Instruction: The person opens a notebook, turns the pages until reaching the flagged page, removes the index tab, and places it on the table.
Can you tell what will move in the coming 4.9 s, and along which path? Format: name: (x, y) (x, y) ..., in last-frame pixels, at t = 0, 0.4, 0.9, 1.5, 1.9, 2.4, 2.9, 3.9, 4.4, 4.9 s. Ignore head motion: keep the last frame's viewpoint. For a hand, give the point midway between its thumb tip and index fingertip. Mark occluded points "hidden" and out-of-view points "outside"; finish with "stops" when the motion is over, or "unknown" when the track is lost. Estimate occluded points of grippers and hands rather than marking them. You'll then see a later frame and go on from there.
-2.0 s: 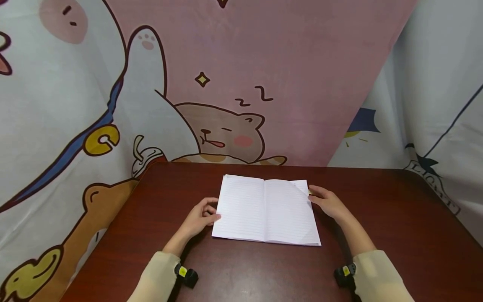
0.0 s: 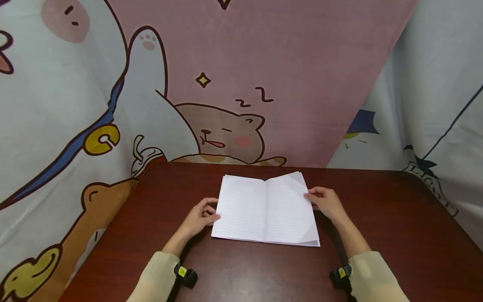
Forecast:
right hand: (311, 195) (312, 193) (311, 190) (308, 183) (305, 181) (299, 176) (288, 181) (273, 194) (268, 201) (264, 206)

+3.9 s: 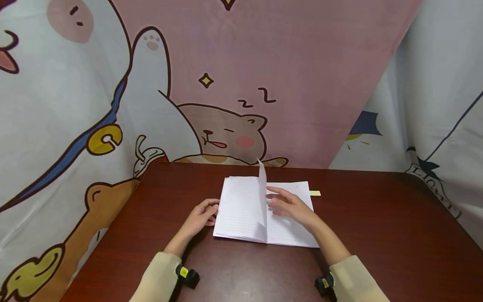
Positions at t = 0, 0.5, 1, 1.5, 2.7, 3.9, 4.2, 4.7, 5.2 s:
right hand: (275, 195) (270, 201) (266, 207) (265, 209) (284, 197) (312, 187) stops

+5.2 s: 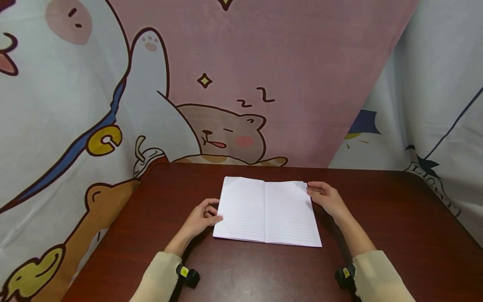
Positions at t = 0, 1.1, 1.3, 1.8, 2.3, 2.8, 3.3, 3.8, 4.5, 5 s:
right hand: (313, 188) (312, 185) (312, 186) (311, 186) (308, 183) (304, 181) (300, 182) (293, 185) (285, 189) (277, 196)

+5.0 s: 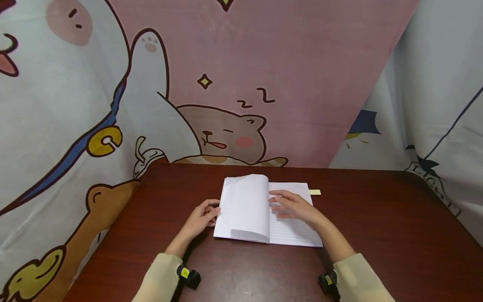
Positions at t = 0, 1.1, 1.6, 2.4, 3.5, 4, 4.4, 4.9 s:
right hand: (278, 196) (269, 205) (271, 204) (293, 195) (315, 192) stops

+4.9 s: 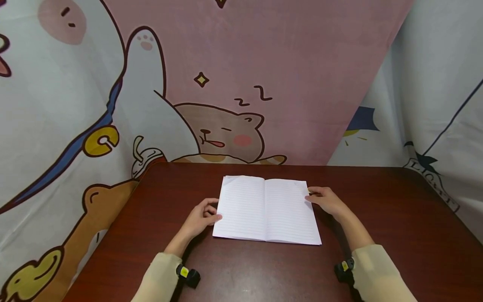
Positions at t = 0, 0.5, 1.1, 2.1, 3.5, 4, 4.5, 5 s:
right hand: (313, 194) (310, 195) (301, 199) (307, 184) (290, 177) (275, 194) (271, 201) (271, 205)

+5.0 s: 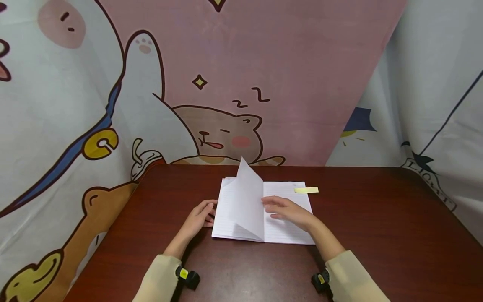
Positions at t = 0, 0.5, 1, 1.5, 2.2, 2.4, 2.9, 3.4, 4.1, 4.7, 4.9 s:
left hand: (220, 204) (221, 203) (225, 209) (225, 210) (225, 210) (224, 210) (224, 213) (228, 213) (252, 216) stops
right hand: (269, 205) (267, 210) (268, 212) (267, 212) (274, 204) (280, 200) (297, 188) (308, 185) (310, 185) (309, 189) (308, 190)

